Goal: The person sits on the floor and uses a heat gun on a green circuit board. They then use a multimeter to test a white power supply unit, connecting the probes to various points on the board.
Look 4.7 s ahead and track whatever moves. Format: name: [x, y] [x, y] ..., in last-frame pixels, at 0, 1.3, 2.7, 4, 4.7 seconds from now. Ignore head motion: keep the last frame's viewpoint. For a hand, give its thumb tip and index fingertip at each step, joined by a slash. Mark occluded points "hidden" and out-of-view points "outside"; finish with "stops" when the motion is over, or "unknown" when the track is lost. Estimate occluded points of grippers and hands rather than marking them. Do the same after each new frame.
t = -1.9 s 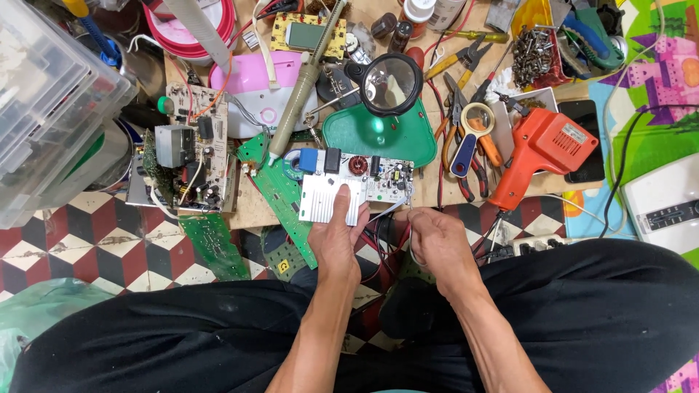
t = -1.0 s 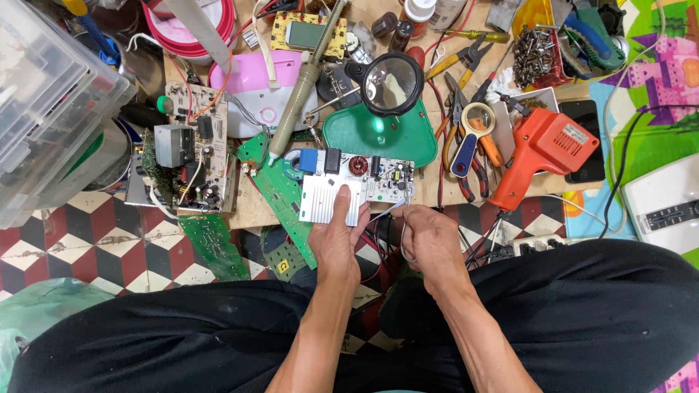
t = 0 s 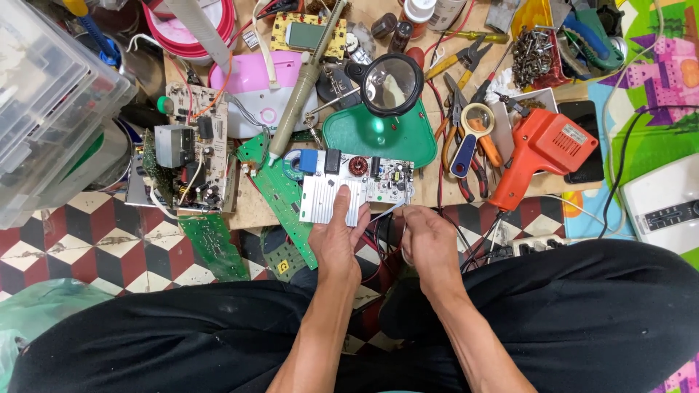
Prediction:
white power supply board with heatsink: [356, 184] [355, 193] [344, 203] [341, 209] [338, 214]
left hand: [346, 191]/[344, 200] [348, 215]/[351, 222] [371, 241]/[369, 219] [360, 254]/[375, 223] [350, 262]/[354, 229]
right hand: [411, 215]/[392, 216] [409, 208]/[403, 204] [402, 216]/[380, 211] [387, 217]/[376, 202] [374, 230]/[373, 212]

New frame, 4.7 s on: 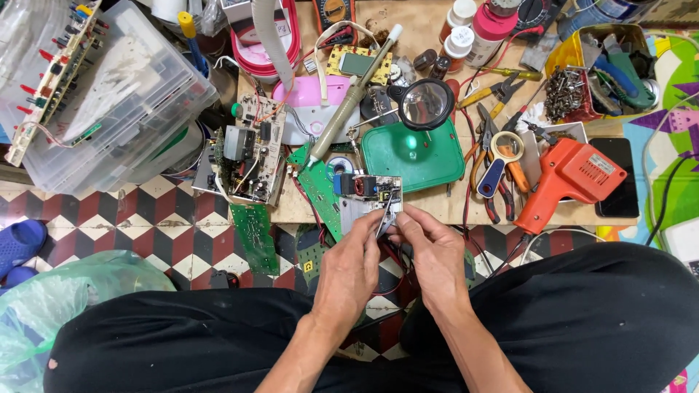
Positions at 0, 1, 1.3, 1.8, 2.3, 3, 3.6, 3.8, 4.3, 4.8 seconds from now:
white power supply board with heatsink: [369, 199] [350, 216] [342, 227] [358, 231] [356, 230] [389, 201] [399, 175] stops
orange soldering heat gun: [573, 176] [573, 176] [573, 176] [573, 176] [573, 176] [573, 176] [577, 174] [580, 175] [600, 167] [483, 201]
left hand: [375, 238]/[382, 210] [356, 259]/[343, 244] [345, 267]/[333, 253] [355, 278]/[352, 261] [337, 264]/[333, 241] [345, 222]/[339, 211] [362, 196]/[356, 194] stops
right hand: [400, 217]/[400, 204] [370, 209]/[356, 222] [387, 196]/[361, 202] [371, 196]/[357, 204] [395, 198]/[387, 202] [452, 177]/[444, 177] [559, 198]/[564, 204] [552, 182]/[565, 196] [574, 168]/[569, 175] [429, 224]/[435, 214]

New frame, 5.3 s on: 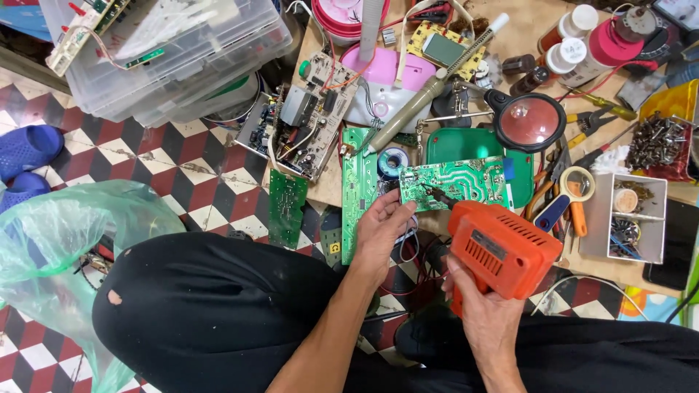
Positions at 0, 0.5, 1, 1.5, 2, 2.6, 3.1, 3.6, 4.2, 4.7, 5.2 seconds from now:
white power supply board with heatsink: [457, 186] [456, 184] [456, 184] [457, 186] [458, 187] [459, 188] [456, 191] [455, 194] [454, 197] [455, 222] [480, 267]
orange soldering heat gun: [498, 251] [493, 245] [483, 240] [481, 240] [482, 241] [500, 248] [658, 271] [660, 242] [645, 232] stops
left hand: [414, 205]/[403, 193] [414, 204]/[403, 192] [414, 205]/[402, 193] [414, 207]/[403, 195] [415, 208]/[404, 195] [416, 205]/[404, 193] [406, 188]/[400, 179] [405, 188]/[403, 183] [413, 199]/[416, 184] [427, 215]/[436, 193] [460, 258]/[480, 240]
right hand: [453, 259]/[485, 224] [449, 253]/[453, 250] [439, 250]/[453, 234] [439, 249]/[449, 238] [440, 251]/[448, 242] [456, 252]/[458, 249] [611, 254]/[596, 257] [649, 219]/[617, 231] [444, 238]/[462, 171] [462, 246]/[470, 182] [449, 277]/[504, 238]

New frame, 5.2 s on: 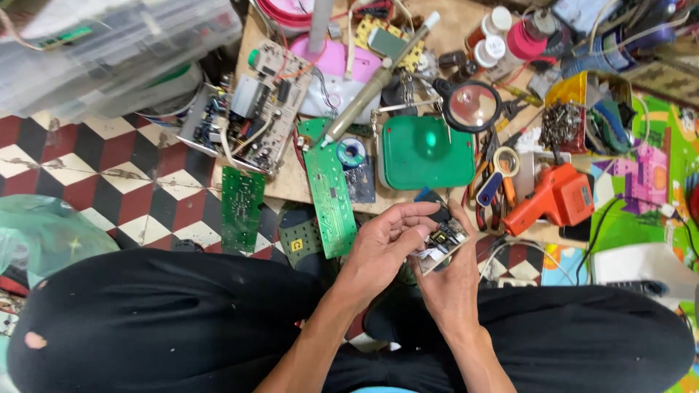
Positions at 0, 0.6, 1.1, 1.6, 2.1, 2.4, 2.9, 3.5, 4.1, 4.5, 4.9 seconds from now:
white power supply board with heatsink: [439, 235] [438, 224] [440, 226] [437, 228] [423, 223] [426, 218] [439, 214] [448, 216] [470, 212] [445, 188] [431, 186]
long green circuit board: [328, 188] [328, 188] [328, 188] [328, 188] [328, 188] [328, 188] [328, 188] [328, 188] [336, 215] [276, 153] [277, 147]
left hand: [424, 227]/[438, 209] [449, 250]/[458, 216] [457, 255]/[473, 230] [466, 250]/[478, 228] [472, 241]/[477, 226] [475, 240]/[476, 226] [480, 218]/[476, 218] [321, 202]/[299, 200] [328, 224]/[321, 230] [284, 196]/[276, 195] [274, 197]/[274, 190]
right hand: [412, 249]/[456, 207] [429, 241]/[460, 212] [428, 243]/[446, 227] [435, 242]/[447, 228] [438, 250]/[448, 237] [432, 232]/[442, 217] [434, 225]/[442, 210] [454, 221]/[474, 188] [473, 218]/[503, 188] [452, 196]/[478, 171] [443, 191]/[462, 167]

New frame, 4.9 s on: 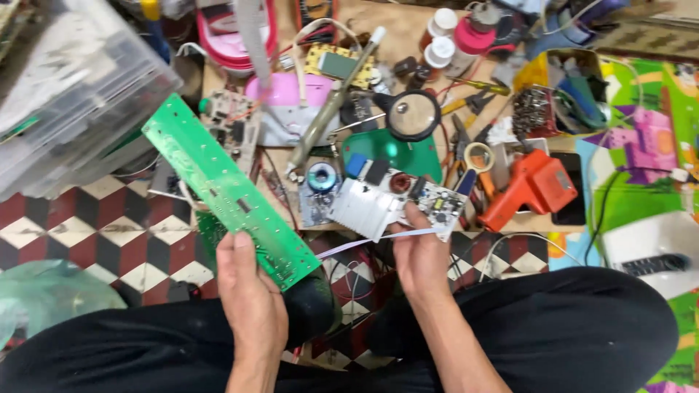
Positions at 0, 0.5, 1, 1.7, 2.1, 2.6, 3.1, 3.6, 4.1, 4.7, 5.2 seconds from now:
white power supply board with heatsink: [398, 201] [399, 200] [380, 247] [333, 252] [331, 247] [339, 247] [339, 245] [345, 245] [342, 248] [346, 244] [346, 243]
long green circuit board: [232, 193] [252, 192] [280, 169] [244, 148] [237, 159] stops
left hand: [237, 240]/[241, 232] [259, 230]/[273, 214] [264, 196]/[269, 193] [227, 178]/[209, 162] [340, 260]/[336, 237] [343, 247]/[339, 235] [337, 246]/[339, 238] stops
right hand: [408, 206]/[427, 177] [403, 205]/[424, 175] [388, 243]/[393, 212] [341, 268]/[367, 219] [331, 255]/[338, 212] [339, 253]/[342, 211] [343, 258]/[340, 218] [343, 257]/[346, 219] [342, 258]/[343, 221] [347, 255]/[350, 221] [349, 256]/[348, 221]

